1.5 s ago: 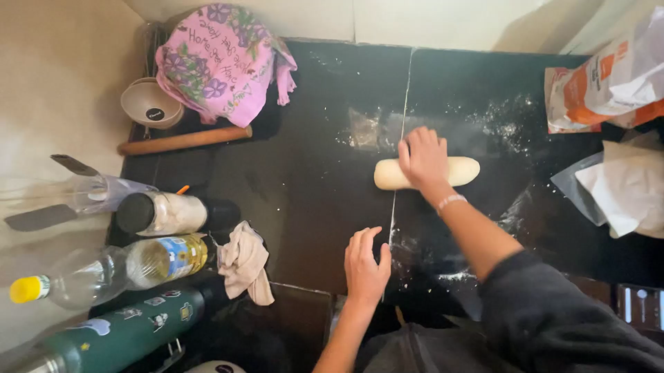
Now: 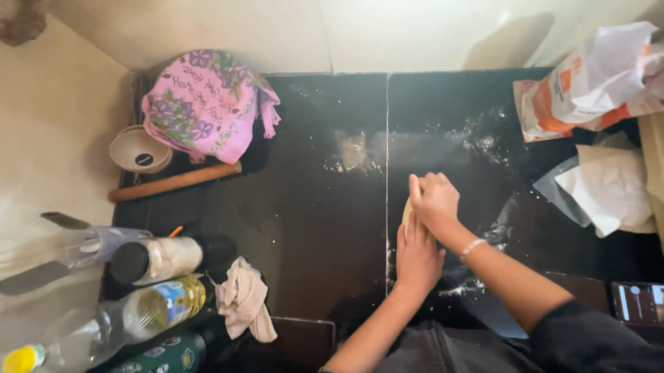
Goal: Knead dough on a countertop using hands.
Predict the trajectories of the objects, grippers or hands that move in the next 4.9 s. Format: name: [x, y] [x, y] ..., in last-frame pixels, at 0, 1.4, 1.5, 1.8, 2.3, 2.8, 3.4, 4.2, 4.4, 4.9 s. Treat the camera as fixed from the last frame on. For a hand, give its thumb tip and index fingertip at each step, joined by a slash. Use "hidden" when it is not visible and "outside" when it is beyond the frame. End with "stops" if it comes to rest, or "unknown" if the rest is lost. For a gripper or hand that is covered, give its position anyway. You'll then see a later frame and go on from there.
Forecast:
pale dough: [417, 216] [412, 213] [414, 212] [414, 191] [416, 203] [412, 213] [418, 193] [422, 215] [422, 198] [424, 204]
left hand: [443, 252]/[431, 218] [440, 257]/[427, 219] [442, 258]/[426, 222] [440, 251]/[421, 211] [449, 258]/[432, 216] [455, 269]/[433, 225] [454, 268]/[435, 225] [459, 283]/[438, 238] [458, 276]/[437, 226] [455, 277]/[436, 229]
right hand: [411, 179]/[420, 195] [410, 181]/[421, 196] [405, 177]/[417, 186] [407, 133]/[410, 138] [403, 159]/[411, 175] [398, 180]/[409, 194] [400, 114]/[405, 123] [393, 190]/[404, 195] [388, 154]/[398, 157] [400, 149]/[416, 167]

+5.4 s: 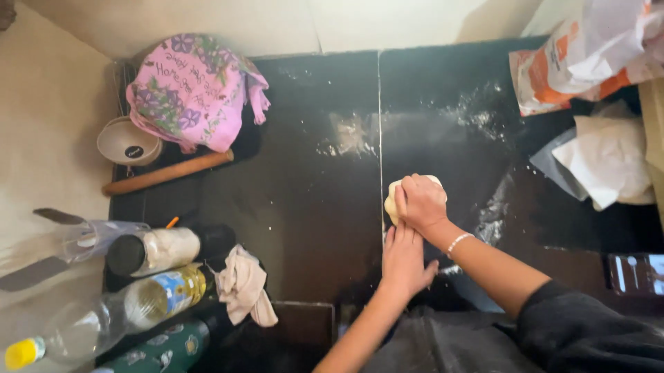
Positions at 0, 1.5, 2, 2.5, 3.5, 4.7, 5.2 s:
pale dough: [414, 200] [398, 192] [402, 174] [412, 214] [389, 174] [412, 198] [424, 217]
left hand: [436, 268]/[419, 222] [426, 260]/[412, 219] [428, 257]/[417, 211] [427, 262]/[419, 234] [418, 241]/[404, 202] [409, 148]/[409, 162] [395, 182]/[419, 177]
right hand: [396, 185]/[407, 192] [384, 172]/[389, 176] [382, 115]/[386, 115] [394, 212]/[410, 219] [365, 145]/[376, 143] [422, 157]/[420, 178] [410, 169]/[402, 141]

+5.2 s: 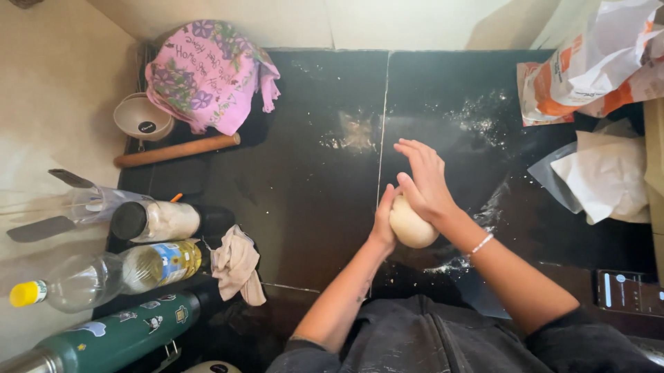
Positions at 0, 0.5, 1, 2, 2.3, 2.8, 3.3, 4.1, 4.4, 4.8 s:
pale dough: [413, 222] [406, 192] [402, 200] [412, 210] [409, 234] [404, 207] [413, 196] [421, 211] [416, 191] [423, 203]
left hand: [388, 185]/[414, 183] [392, 179]/[399, 188] [394, 185]/[401, 189] [400, 170]/[399, 184] [405, 212]/[406, 203] [401, 188]/[399, 194] [413, 144]/[418, 168] [462, 201]/[435, 195] [443, 170]/[428, 167] [422, 184]/[422, 187]
right hand: [401, 174]/[395, 146] [414, 186]/[406, 182] [408, 193]/[398, 187] [415, 176]/[411, 191] [411, 221]/[408, 206] [409, 194]/[406, 192] [444, 179]/[431, 176] [476, 201]/[472, 189] [484, 199]/[478, 190] [444, 183]/[432, 179]

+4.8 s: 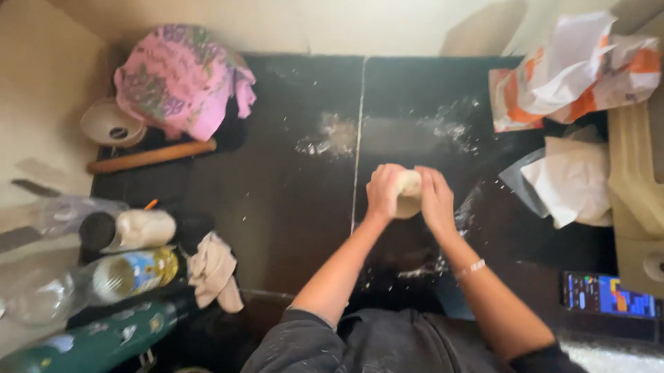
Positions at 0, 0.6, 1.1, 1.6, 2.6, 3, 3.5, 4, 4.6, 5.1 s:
pale dough: [406, 194] [406, 193] [401, 206] [397, 209] [403, 195] [403, 231] [397, 175] [405, 205] [411, 203] [398, 189]
left hand: [405, 175]/[405, 177] [401, 156]/[397, 174] [395, 165]/[395, 172] [398, 185]/[397, 170] [406, 148]/[400, 168] [408, 228]/[409, 199] [387, 105]/[393, 104] [406, 163]/[400, 172] [407, 181]/[408, 161] [406, 129]/[393, 149]
right hand: [426, 173]/[415, 170] [417, 152]/[413, 168] [414, 170]/[407, 187] [408, 191]/[401, 190] [407, 155]/[402, 160] [409, 226]/[407, 206] [426, 169]/[423, 175] [416, 167]/[412, 179] [428, 181]/[420, 172] [431, 193]/[422, 190]

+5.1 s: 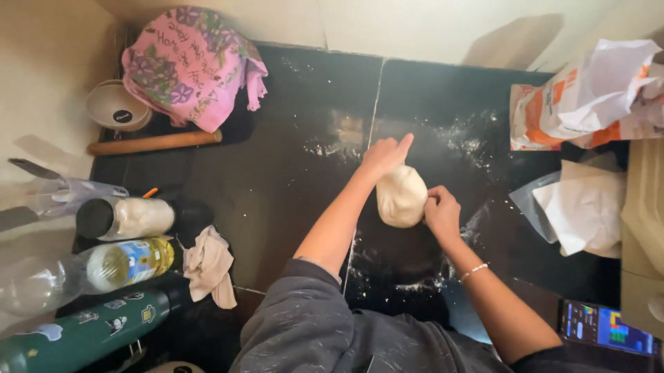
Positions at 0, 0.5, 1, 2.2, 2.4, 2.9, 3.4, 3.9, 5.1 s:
pale dough: [400, 196] [396, 225] [401, 193] [400, 195] [394, 211] [395, 202] [377, 213] [392, 195] [405, 195]
left hand: [412, 136]/[397, 155] [419, 208]/[403, 179] [406, 131]/[403, 149] [386, 147]/[386, 167] [411, 160]/[398, 183] [433, 167]/[420, 164] [411, 226]/[394, 225] [439, 180]/[417, 179] [400, 143]/[392, 159]
right hand: [433, 202]/[424, 198] [440, 219]/[431, 200] [410, 227]/[422, 220] [412, 217]/[424, 211] [394, 239]/[404, 236] [442, 248]/[441, 241] [425, 233]/[423, 226] [406, 228]/[417, 222] [406, 238]/[405, 238]

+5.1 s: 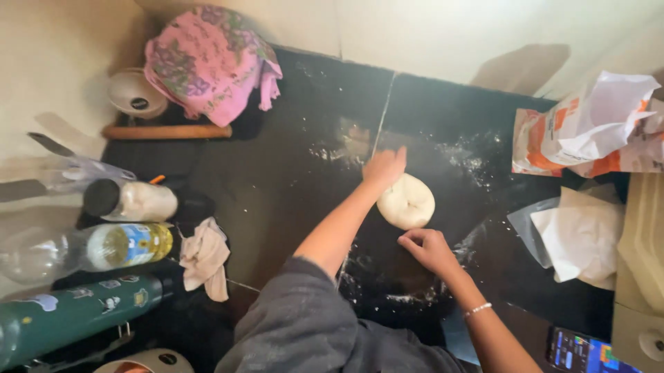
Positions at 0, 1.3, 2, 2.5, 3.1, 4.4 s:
pale dough: [405, 201] [399, 207] [389, 212] [390, 223] [388, 244] [401, 233]
left hand: [405, 150]/[396, 165] [411, 148]/[404, 171] [424, 179]/[405, 186] [392, 174]/[396, 199] [409, 239]/[410, 213] [409, 207]/[410, 187]
right hand: [402, 242]/[401, 243] [395, 232]/[420, 214] [421, 236]/[434, 212] [410, 251]/[412, 239] [410, 247]/[407, 224] [423, 213]/[416, 202]

